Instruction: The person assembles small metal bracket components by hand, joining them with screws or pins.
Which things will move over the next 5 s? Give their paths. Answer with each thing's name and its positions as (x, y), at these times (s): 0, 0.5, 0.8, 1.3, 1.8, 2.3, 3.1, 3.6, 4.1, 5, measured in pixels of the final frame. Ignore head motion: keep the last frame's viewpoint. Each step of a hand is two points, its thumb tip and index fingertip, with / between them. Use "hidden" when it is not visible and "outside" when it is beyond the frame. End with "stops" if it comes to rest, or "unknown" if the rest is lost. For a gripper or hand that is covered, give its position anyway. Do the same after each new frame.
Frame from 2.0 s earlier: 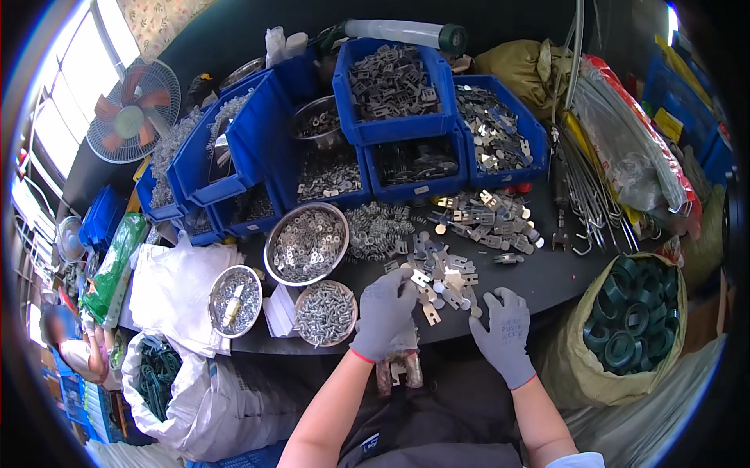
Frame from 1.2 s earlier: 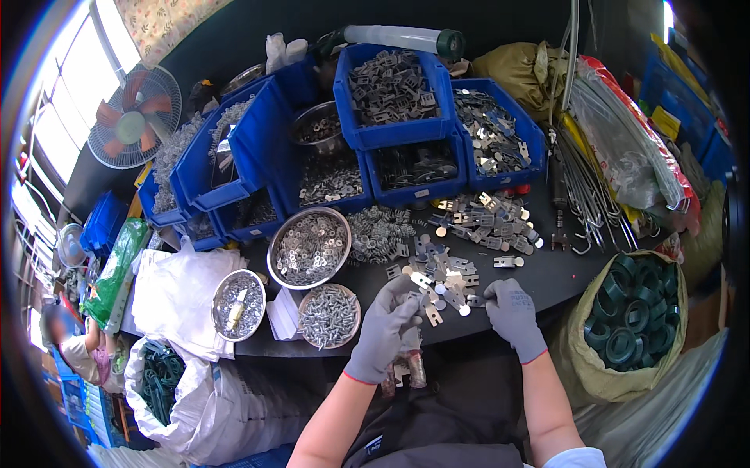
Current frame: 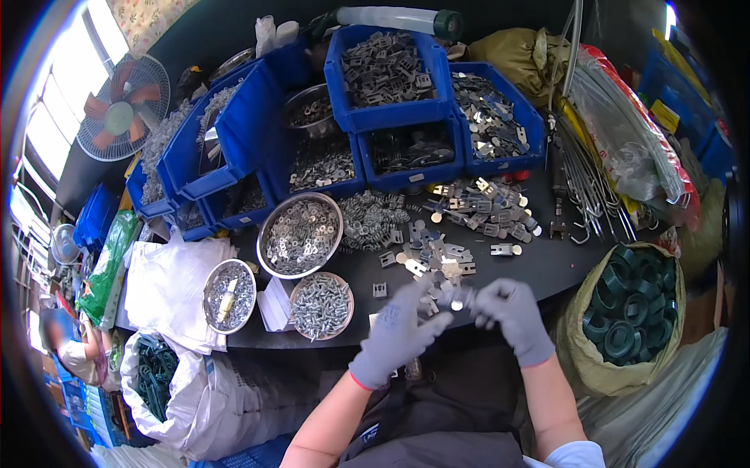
small square metal bracket: (380, 290) (395, 289) (405, 288) (416, 294) (431, 304) (455, 320) hidden hidden hidden hidden
flat forked metal plate: hidden hidden hidden (443, 289) (462, 306) (476, 323) hidden hidden hidden hidden
small square metal bracket: (388, 259) (388, 259) (388, 259) (388, 259) (388, 259) (388, 259) (403, 270) (409, 312) (429, 337) (502, 205)
flat forked metal plate: hidden hidden hidden hidden hidden hidden (467, 303) (428, 311) (446, 337) (508, 215)
left hand: (441, 312)/(429, 285) (391, 288)/(389, 276) (405, 294)/(405, 278) (402, 298)/(406, 288) (423, 308)/(428, 300) (446, 323)/(448, 308) (402, 274)/(402, 265) (401, 313)/(407, 297) (417, 338)/(426, 323) (408, 251)/(410, 224)
right hand: (480, 298)/(481, 305) (455, 295)/(453, 285) (447, 283)/(443, 273) (455, 297)/(463, 298) (471, 315)/(482, 315) (478, 334)/(488, 330) (461, 307)/(469, 298) (442, 314)/(446, 308) (451, 338)/(453, 337) (511, 216)/(510, 222)

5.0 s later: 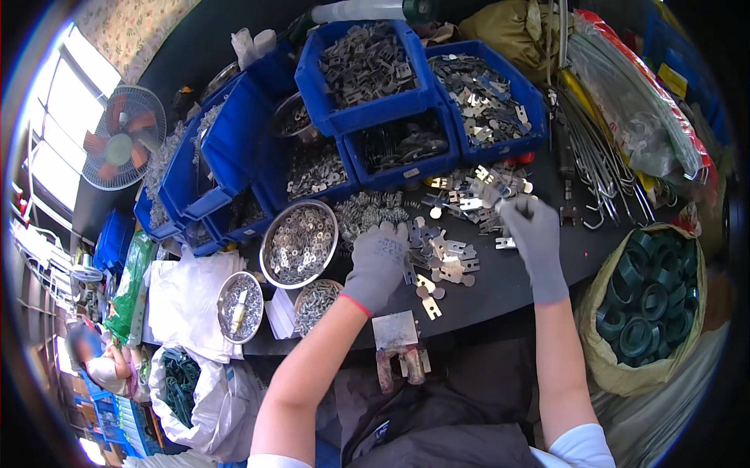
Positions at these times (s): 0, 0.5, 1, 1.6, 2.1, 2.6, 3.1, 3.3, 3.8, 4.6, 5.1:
small square metal bracket: hidden (395, 261) (401, 307) (446, 338) (477, 167) hidden hidden hidden hidden hidden hidden
flat forked metal plate: hidden (457, 280) (424, 306) (471, 341) (492, 176) hidden hidden hidden hidden hidden hidden
small square metal bracket: hidden hidden (374, 265) (374, 265) (382, 267) (389, 270) (400, 301) (405, 310) (414, 322) (439, 341) hidden
flat forked metal plate: hidden hidden hidden hidden hidden (452, 251) (431, 295) (437, 300) (455, 316) (463, 337) (508, 237)
left hand: (402, 251)/(403, 224) (395, 265)/(390, 249) (394, 311)/(398, 301) (440, 338)/(447, 327) (389, 274)/(381, 266) (398, 267)/(389, 263) (396, 305)/(398, 291) (398, 312)/(403, 297) (414, 324)/(415, 307) (441, 343)/(449, 327) (446, 311)/(434, 292)
right hand: (505, 207)/(505, 213) (461, 297)/(461, 282) (441, 308)/(440, 307) (476, 339)/(471, 338) (492, 177)/(501, 179) (457, 252)/(457, 246) (427, 302)/(438, 297) (427, 310)/(439, 302) (447, 322)/(458, 316) (466, 345)/(465, 343) (500, 239)/(508, 224)

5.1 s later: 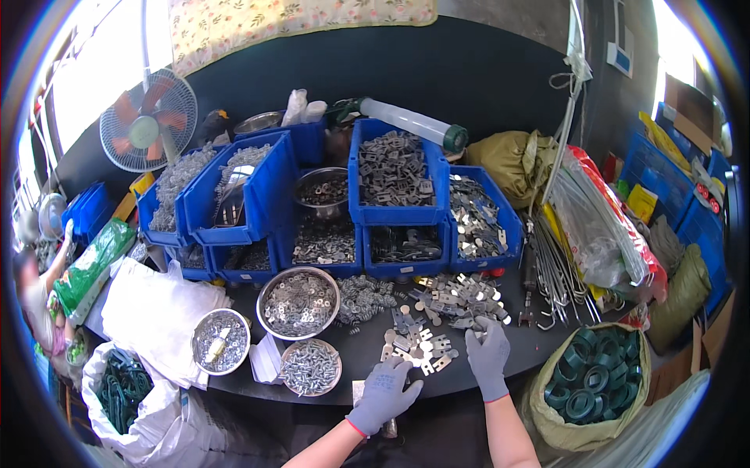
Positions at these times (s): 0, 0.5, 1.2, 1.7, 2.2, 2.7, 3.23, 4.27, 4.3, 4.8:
handful of square metal brackets: hidden hidden hidden (384, 155) (384, 162) (394, 149) (366, 250) (383, 355) stops
flat forked metal plate: hidden hidden hidden hidden hidden hidden hidden (442, 360) (441, 359) (410, 382)
left hand: (419, 382)/(410, 366) (425, 388)/(419, 370) (406, 332)/(398, 300) (391, 409)/(391, 393) (394, 404)/(396, 391) (394, 402)/(394, 391) (390, 393)/(370, 366) (392, 374)/(389, 366) (391, 370)/(387, 361) (383, 383)/(385, 374)
right hand: (471, 330)/(480, 320) (448, 308)/(457, 284) (404, 220)/(410, 178) (385, 181)/(385, 143) (388, 186)/(389, 154) (394, 155)/(398, 144) (380, 253)/(373, 244) (456, 356)/(452, 350) (454, 357)/(450, 351) (425, 388)/(425, 385)

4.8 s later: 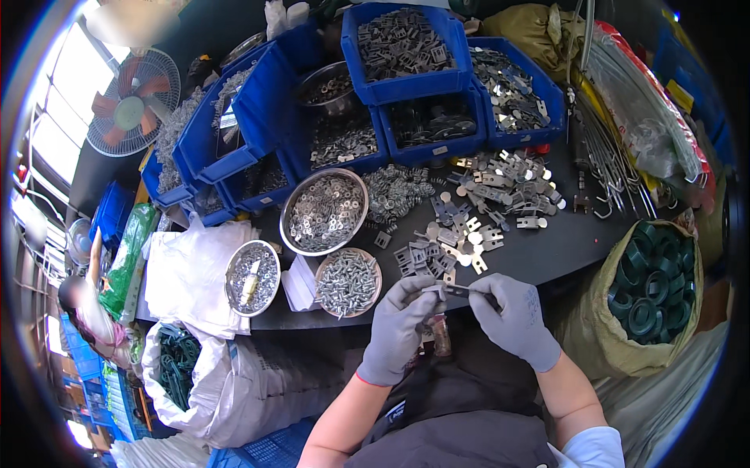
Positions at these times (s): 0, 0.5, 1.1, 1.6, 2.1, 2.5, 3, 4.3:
small square metal bracket: (435, 290) (454, 331) hidden hidden hidden hidden hidden hidden
flat forked metal plate: (459, 288) (478, 336) (549, 187) hidden hidden hidden hidden hidden
small square metal bracket: hidden hidden hidden (414, 246) (427, 273) (441, 284) (470, 301) hidden
flat forked metal plate: hidden hidden hidden (484, 232) (486, 243) (462, 283) (484, 304) hidden
left hand: (429, 292)/(430, 279) (452, 332)/(458, 323) (429, 259)/(417, 249) (417, 247)/(413, 241) (429, 278)/(430, 265) (439, 288)/(437, 278) (467, 303)/(468, 291) (423, 240)/(427, 230)
right hand: (477, 294)/(477, 290) (489, 346)/(479, 343) (548, 188)/(550, 187) (495, 235)/(492, 224) (495, 257)/(488, 244) (473, 290)/(485, 283) (487, 305)/(485, 303) (479, 247)/(481, 242)

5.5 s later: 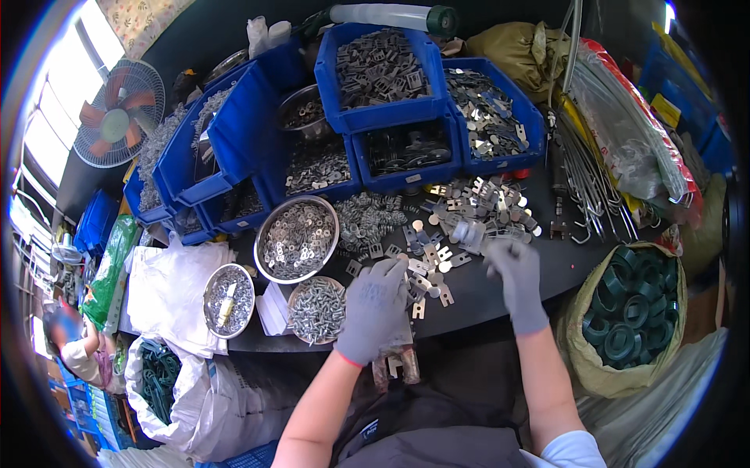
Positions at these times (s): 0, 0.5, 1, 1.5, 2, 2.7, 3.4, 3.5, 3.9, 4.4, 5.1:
small square metal bracket: hidden hidden (411, 288) (434, 324) (485, 241) hidden hidden hidden hidden hidden hidden
flat forked metal plate: hidden hidden (458, 280) (455, 322) (500, 248) hidden hidden hidden hidden hidden hidden
small square metal bracket: hidden hidden hidden hidden hidden (403, 291) (442, 351) (449, 348) (504, 199) hidden hidden
flat forked metal plate: hidden hidden hidden hidden hidden (452, 282) (458, 350) (462, 345) (516, 207) hidden hidden
flat forked metal plate: hidden hidden hidden hidden hidden hidden hidden hidden hidden (439, 249) (436, 299)
left hand: (404, 283)/(403, 259) (406, 277)/(404, 269) (404, 295)/(408, 278) (425, 330)/(428, 315) (409, 306)/(404, 285) (403, 300)/(405, 276) (436, 358)/(443, 340) (448, 357)/(455, 338) (384, 321)/(386, 301) (402, 303)/(398, 281) (388, 313)/(394, 298)
right hand: (491, 249)/(486, 254) (462, 265)/(462, 255) (459, 285)/(462, 276) (457, 327)/(462, 321) (509, 252)/(504, 255) (456, 288)/(458, 282) (466, 359)/(470, 350) (460, 352)/(460, 348) (510, 211)/(513, 209) (436, 255)/(439, 242) (449, 301)/(450, 297)

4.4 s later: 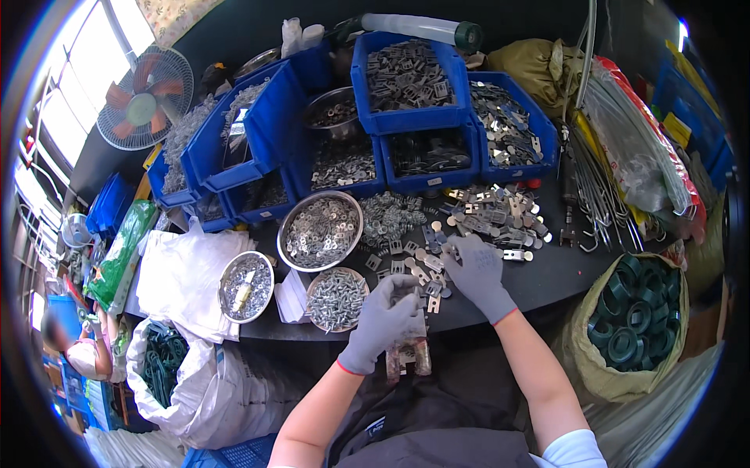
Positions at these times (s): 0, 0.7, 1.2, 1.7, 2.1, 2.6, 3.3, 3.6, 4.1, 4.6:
small square metal bracket: (409, 291) (412, 301) (430, 333) (494, 226) hidden hidden hidden hidden hidden hidden
flat forked metal plate: (450, 250) (447, 295) (451, 331) (507, 235) hidden hidden hidden hidden hidden hidden
small square metal bracket: hidden hidden hidden hidden hidden (403, 285) (413, 306) (416, 323) (441, 334) hidden
flat forked metal plate: hidden hidden hidden hidden hidden (453, 260) (446, 306) (441, 321) (460, 335) hidden
left hand: (414, 299)/(411, 278) (400, 307)/(406, 293) (421, 337)/(428, 324) (418, 275)/(413, 256) (394, 272)/(379, 273) (406, 290)/(402, 278) (403, 318)/(405, 306) (407, 324)/(409, 310) (450, 349)/(449, 322) (385, 279)/(379, 272)
right hand: (446, 256)/(450, 245) (459, 297)/(460, 293) (455, 339)/(454, 333) (512, 244)/(508, 244) (488, 241)/(490, 226) (459, 267)/(455, 260) (439, 308)/(445, 298) (435, 326)/(441, 321) (459, 341)/(459, 337) (505, 215)/(507, 207)

